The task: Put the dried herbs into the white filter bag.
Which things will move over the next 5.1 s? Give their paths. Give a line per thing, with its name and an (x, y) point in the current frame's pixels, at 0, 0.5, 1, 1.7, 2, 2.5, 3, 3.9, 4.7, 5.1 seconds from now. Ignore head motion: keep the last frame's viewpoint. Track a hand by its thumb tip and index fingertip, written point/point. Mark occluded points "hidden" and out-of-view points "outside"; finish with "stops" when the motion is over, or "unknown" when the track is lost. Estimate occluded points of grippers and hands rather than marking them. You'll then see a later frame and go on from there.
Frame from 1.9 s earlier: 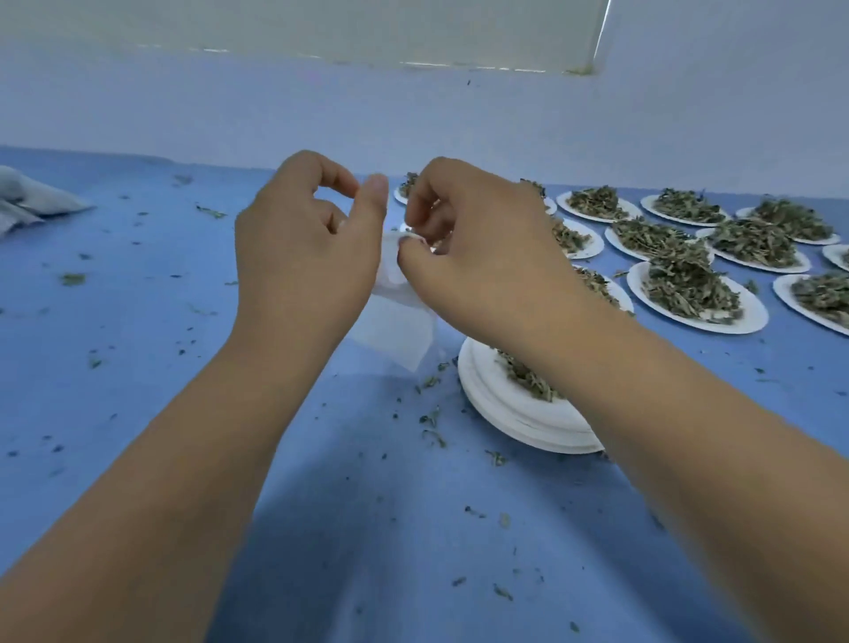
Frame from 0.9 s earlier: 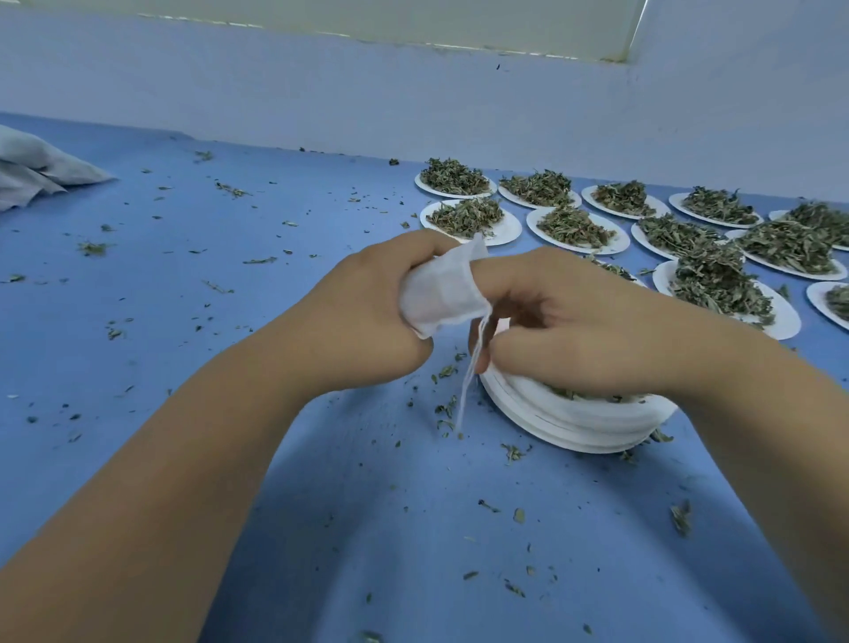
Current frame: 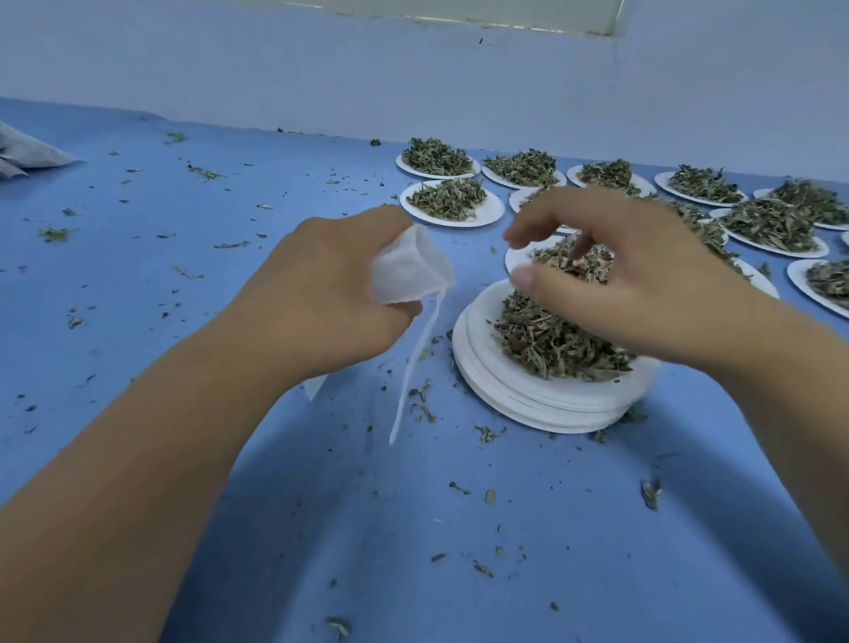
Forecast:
white drawstring filter bag: (405, 269) (480, 278) (470, 301) (485, 299) (500, 314) (522, 313) (548, 287) (509, 311) (526, 289) (525, 301)
bunch of dried green herbs: (560, 331) (547, 322) (526, 335) (579, 289) (576, 301) (584, 327) (581, 342) (608, 300) (593, 296) (584, 327)
left hand: (415, 296)/(414, 257) (470, 300)/(476, 279) (463, 314)/(468, 292) (438, 314)/(457, 290) (472, 323)/(476, 300) (504, 320)/(528, 276) (504, 325)/(551, 259) (542, 364)/(541, 238) (508, 309)/(508, 287) (504, 315)/(507, 301)
right hand: (506, 269)/(503, 244) (510, 351)/(509, 289) (488, 354)/(490, 319) (530, 295)/(539, 265) (525, 313)/(529, 279) (547, 307)/(524, 290) (548, 309)/(564, 284) (579, 314)/(577, 273) (554, 304)/(563, 296) (554, 305)/(558, 282)

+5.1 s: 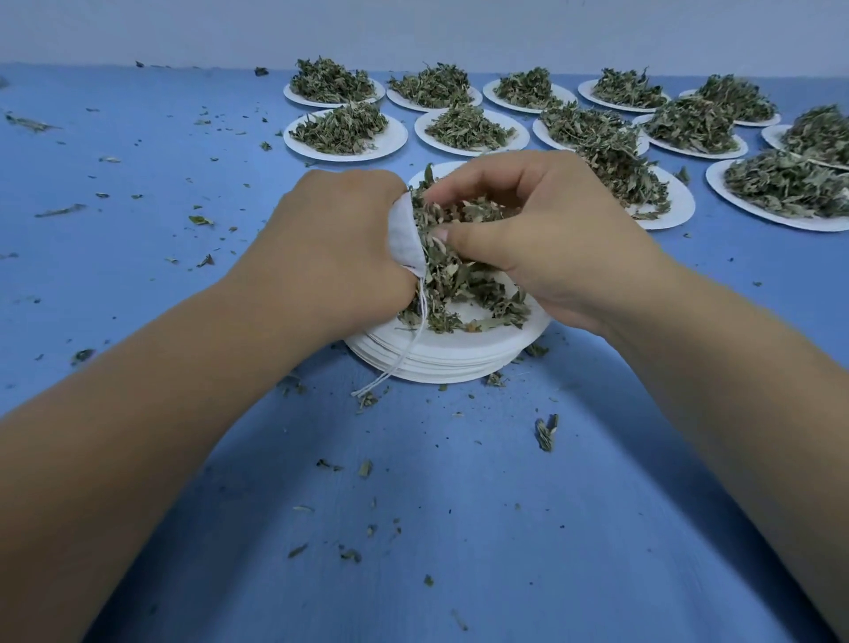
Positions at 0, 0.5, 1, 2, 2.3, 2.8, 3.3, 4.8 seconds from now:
white drawstring filter bag: (403, 236) (392, 225) (377, 226) (351, 231) (390, 239) (409, 240) (381, 231) (393, 211)
bunch of dried green herbs: (458, 259) (454, 273) (436, 280) (425, 235) (437, 224) (445, 231) (418, 243) (439, 265)
left hand: (385, 256)/(378, 239) (382, 255)/(365, 234) (370, 254)/(352, 237) (336, 263)/(331, 244) (377, 255)/(362, 237) (394, 257)/(367, 241) (371, 247)/(348, 243) (404, 258)/(447, 144)
right hand: (433, 237)/(430, 207) (442, 264)/(422, 222) (435, 267)/(426, 237) (421, 249)/(422, 246) (426, 252)/(425, 243) (463, 231)/(439, 164) (428, 222)/(399, 225) (435, 232)/(402, 174)

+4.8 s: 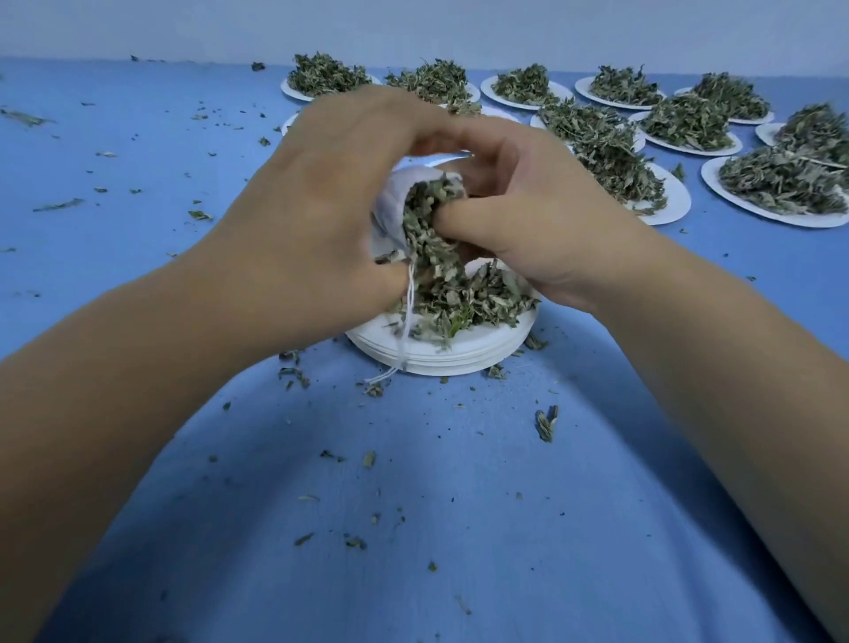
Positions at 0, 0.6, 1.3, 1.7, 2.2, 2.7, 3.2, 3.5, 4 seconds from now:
white drawstring filter bag: (395, 206) (404, 190) (360, 185) (365, 189) (354, 198) (355, 196) (345, 210) (344, 215) (356, 192)
bunch of dried green herbs: (440, 259) (434, 270) (427, 284) (412, 281) (402, 264) (411, 289) (403, 307) (421, 316) (465, 202)
left hand: (407, 251)/(449, 139) (406, 212)/(387, 212) (360, 196)/(344, 209) (371, 217)/(352, 223) (345, 226)/(368, 195) (361, 248)/(373, 187) (285, 229)/(377, 143) (321, 245)/(381, 205) (371, 226)/(372, 174)
right hand: (436, 226)/(403, 168) (411, 214)/(411, 190) (417, 223)/(398, 185) (385, 301)/(382, 276) (406, 252)/(429, 236) (371, 307)/(382, 282) (354, 329)/(374, 302) (364, 303)/(420, 325) (446, 92)/(455, 173)

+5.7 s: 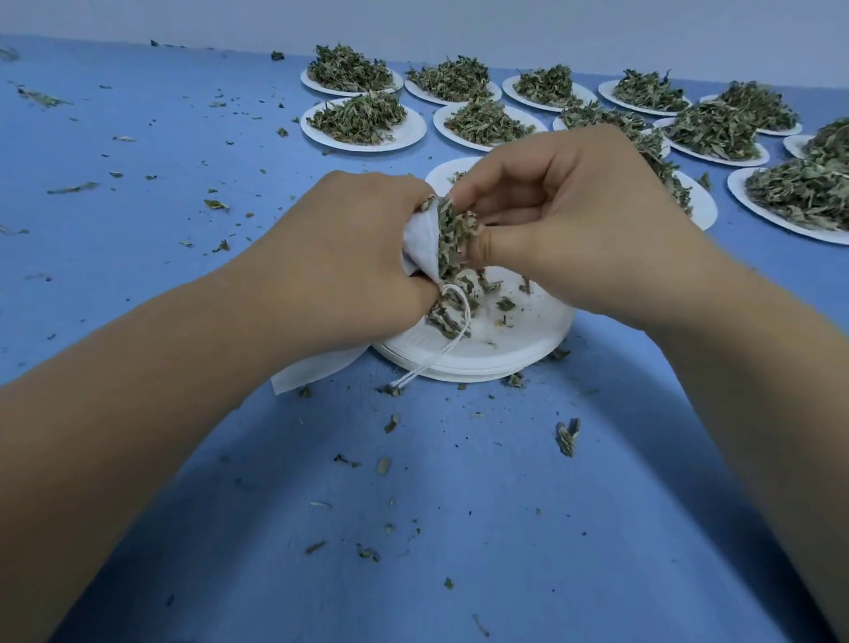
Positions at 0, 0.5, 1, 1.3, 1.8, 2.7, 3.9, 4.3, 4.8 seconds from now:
white drawstring filter bag: (421, 244) (413, 244) (465, 275) (459, 263) (453, 197) (434, 202) (410, 218) (438, 221) (427, 233)
bunch of dried green herbs: (455, 245) (453, 276) (494, 309) (472, 228) (454, 322) stops
left hand: (429, 269)/(411, 256) (426, 270)/(415, 242) (474, 269)/(523, 181) (502, 285)/(533, 143) (443, 212)/(434, 200) (410, 228)/(417, 190) (380, 236)/(399, 194) (423, 237)/(453, 193) (403, 212)/(427, 170)
right hand: (455, 260)/(450, 216) (441, 263)/(445, 253) (458, 264)/(450, 229) (471, 245)/(465, 215) (452, 231)/(468, 210) (440, 224)/(441, 202) (423, 254)/(422, 210) (436, 246)/(455, 227) (414, 260)/(412, 187)

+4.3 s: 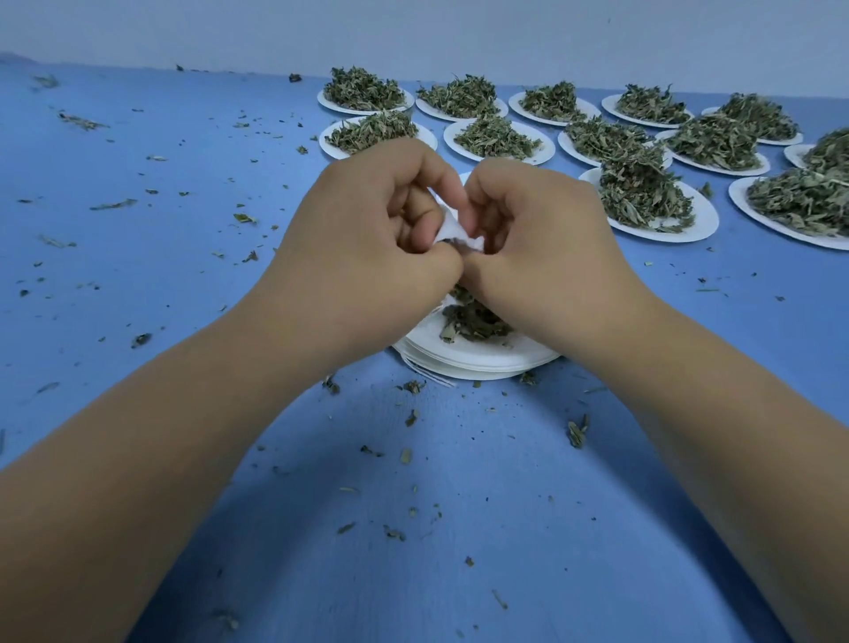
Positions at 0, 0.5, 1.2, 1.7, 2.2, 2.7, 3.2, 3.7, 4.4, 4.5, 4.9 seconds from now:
white drawstring filter bag: (454, 231) (444, 242) (440, 271) (410, 218) (355, 205) (385, 231) (389, 231) (381, 227) (385, 228) (386, 229) (380, 214)
bunch of dried green herbs: (475, 318) (475, 318) (475, 318) (475, 318) (461, 309) (435, 314) (438, 315) (431, 333) (448, 222) (451, 205) (462, 135)
left hand: (441, 246)/(468, 206) (422, 223)/(445, 185) (433, 237)/(450, 200) (400, 292)/(458, 129) (386, 235)/(358, 217) (384, 252)/(356, 246) (376, 256)/(351, 247) (375, 256)/(343, 249) (368, 259)/(346, 249) (370, 260)/(344, 250) (388, 238)/(350, 229)
right hand: (451, 253)/(470, 236) (431, 267)/(430, 200) (431, 266)/(429, 216) (407, 202)/(427, 193) (404, 326)/(403, 264) (396, 335)/(403, 289) (400, 321)/(413, 299) (397, 350)/(396, 293) (419, 306)/(485, 348) (431, 280)/(502, 336) (474, 57)/(481, 89)

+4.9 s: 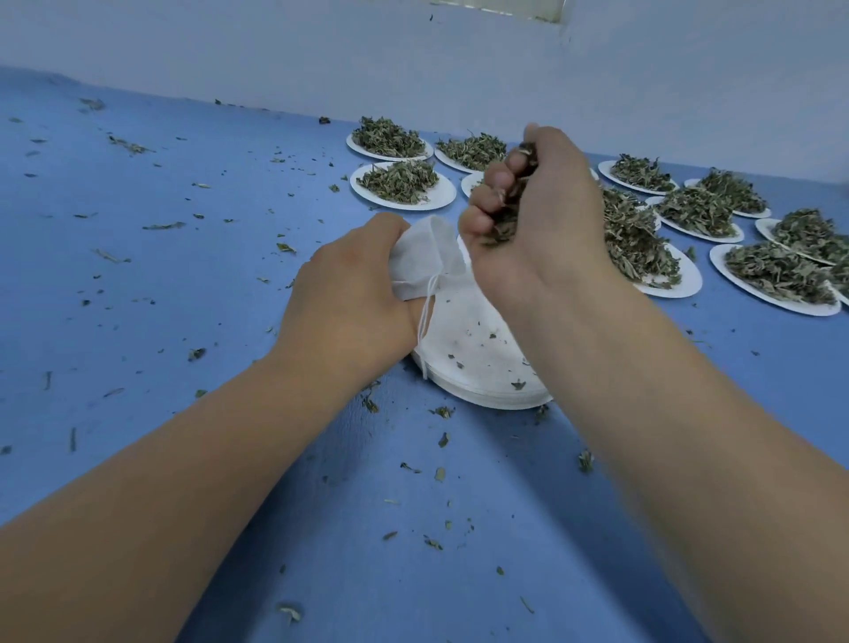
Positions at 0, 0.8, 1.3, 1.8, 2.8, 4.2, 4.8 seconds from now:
white drawstring filter bag: (424, 259) (408, 246) (418, 252) (417, 241) (362, 218) (325, 195) outside
bunch of dried green herbs: (509, 206) (435, 211) (436, 233) (385, 257) (314, 227) hidden hidden
left hand: (428, 279)/(398, 270) (405, 262)/(390, 262) (420, 268)/(426, 257) (427, 249)/(403, 229) (343, 219)/(330, 226) (340, 213)/(311, 218) outside
right hand: (516, 141)/(524, 169) (458, 129)/(437, 151) (429, 126)/(403, 133) (399, 134)/(395, 187) (321, 230)/(305, 215) (347, 188)/(330, 222) outside

